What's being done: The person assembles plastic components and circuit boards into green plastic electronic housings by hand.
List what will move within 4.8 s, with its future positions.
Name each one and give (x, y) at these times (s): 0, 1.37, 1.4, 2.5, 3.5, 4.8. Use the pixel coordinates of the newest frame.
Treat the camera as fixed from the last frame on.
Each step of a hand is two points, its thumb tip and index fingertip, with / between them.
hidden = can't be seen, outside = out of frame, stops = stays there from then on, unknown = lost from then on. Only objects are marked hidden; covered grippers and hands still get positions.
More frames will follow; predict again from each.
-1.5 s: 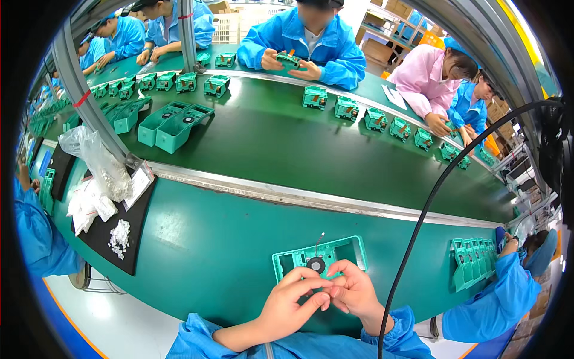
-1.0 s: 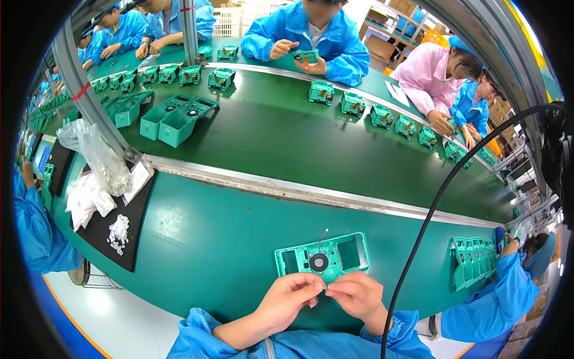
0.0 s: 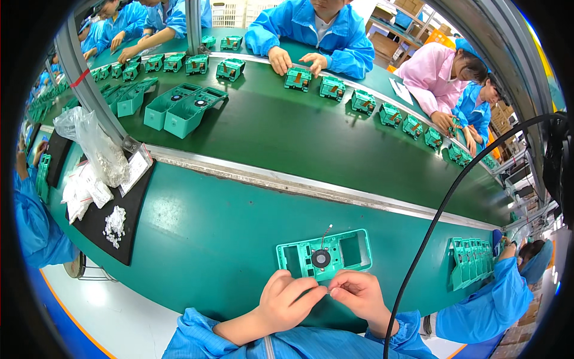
green plastic housing with round speaker: (323, 255) (320, 255) (323, 255) (338, 268) (336, 268) (437, 264)
left hand: (313, 293)/(322, 289) (294, 290)/(292, 274) (298, 289)/(298, 264) (317, 308)/(319, 270) (316, 308)/(319, 270) (291, 291)/(291, 264)
right hand: (330, 290)/(328, 289) (323, 284)/(326, 281) (338, 278)/(342, 275) (355, 262)/(359, 264) (354, 263)/(361, 263) (426, 281)/(429, 284)

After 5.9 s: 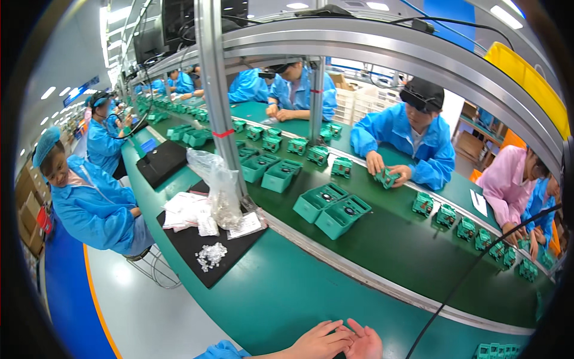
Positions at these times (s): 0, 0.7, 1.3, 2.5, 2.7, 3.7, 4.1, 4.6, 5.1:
green plastic housing with round speaker: (343, 216) (343, 216) (355, 213) (341, 330) (344, 331) (342, 331) (344, 330) (342, 330) (379, 340)
left hand: (341, 350)/(349, 346) (358, 338)/(356, 329) (351, 243)/(350, 226) outside outside unknown
right hand: (365, 328)/(347, 322) (358, 339)/(362, 337) (374, 330)/(376, 331) (369, 336)/(371, 334) (367, 331)/(369, 332) (366, 331)/(370, 331) (366, 329)/(366, 323) (364, 327)/(364, 318) (391, 357)/(392, 352)

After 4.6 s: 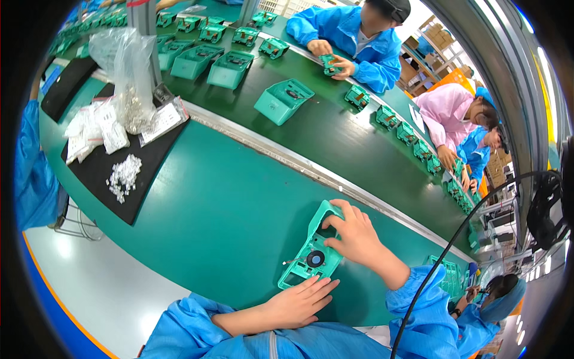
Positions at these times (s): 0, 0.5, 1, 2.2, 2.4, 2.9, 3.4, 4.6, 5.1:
green plastic housing with round speaker: (317, 249) (351, 254) (420, 274) hidden hidden hidden hidden (427, 275) (427, 275)
green plastic housing with round speaker: (283, 101) (283, 101) (283, 101) (330, 257) (353, 254) (390, 269) (390, 269) (336, 234) (335, 233)
left hand: (315, 319)/(328, 297) (293, 302)/(304, 293) (258, 110)/(262, 87) (266, 226)/(278, 216) (159, 200)/(155, 185) (133, 193)/(130, 193) (339, 265)/(334, 263) (322, 304)/(330, 292) (323, 303)/(329, 293)
right hand: (332, 240)/(330, 229) (363, 270)/(364, 265) (405, 287)/(408, 288) (338, 249)/(348, 215) (355, 244)/(369, 217) (366, 245)/(377, 223) (339, 266)/(342, 262) (344, 239)/(346, 241) (346, 238)/(348, 238)

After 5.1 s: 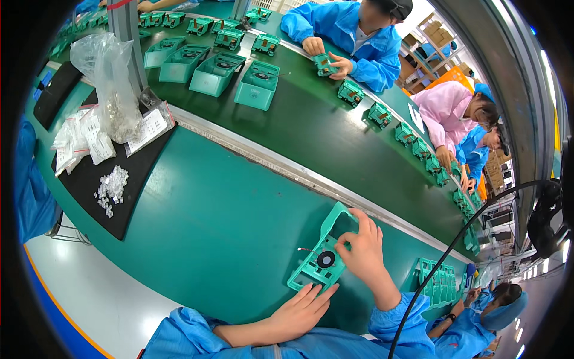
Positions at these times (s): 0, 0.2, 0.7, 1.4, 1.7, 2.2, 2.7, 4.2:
green plastic housing with round speaker: (326, 250) (325, 250) (328, 252) (419, 285) (428, 285) (441, 281) (441, 281) hidden
green plastic housing with round speaker: (257, 84) (257, 84) (257, 84) (257, 84) (257, 84) (257, 84) (303, 95) (343, 248)
left hand: (317, 313)/(324, 302) (317, 312)/(323, 302) (317, 313)/(324, 301) (294, 307)/(305, 301) (288, 302)/(298, 297) (295, 293)/(302, 283) (293, 135)/(295, 108) (134, 195)/(126, 189)
right hand: (341, 247)/(343, 246) (342, 246)/(344, 245) (348, 242)/(348, 236) (378, 298)/(383, 298) (395, 294)/(399, 295) (400, 283)/(415, 275) (307, 296)/(309, 285) (363, 261)/(368, 241)

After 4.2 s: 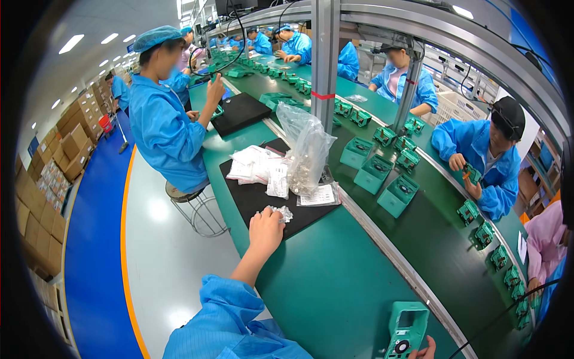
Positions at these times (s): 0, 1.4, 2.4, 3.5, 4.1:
green plastic housing with round speaker: (405, 334) (391, 335) (391, 335) (388, 330) (387, 330)
left hand: (282, 226)/(279, 219) (370, 322)/(371, 324) (374, 353)/(381, 350) outside outside
right hand: (413, 354)/(427, 339) (377, 349)/(390, 339) (374, 352)/(381, 353) (399, 338)/(402, 339) (399, 337)/(400, 340)

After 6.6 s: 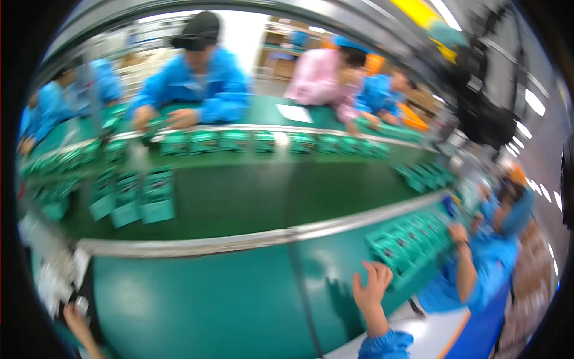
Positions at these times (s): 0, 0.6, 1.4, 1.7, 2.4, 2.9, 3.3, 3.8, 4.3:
green plastic housing with round speaker: (158, 196) (158, 196) (158, 196) (168, 186) (224, 297) (225, 301) (226, 301) (202, 320) (215, 315)
right hand: (354, 276)/(360, 264) (249, 339)/(242, 332) (284, 301)/(285, 301) (280, 299)/(281, 300) (255, 334)/(255, 332) (256, 346)/(255, 341) (244, 261)/(243, 258) (266, 322)/(269, 319) (229, 304)/(234, 303)

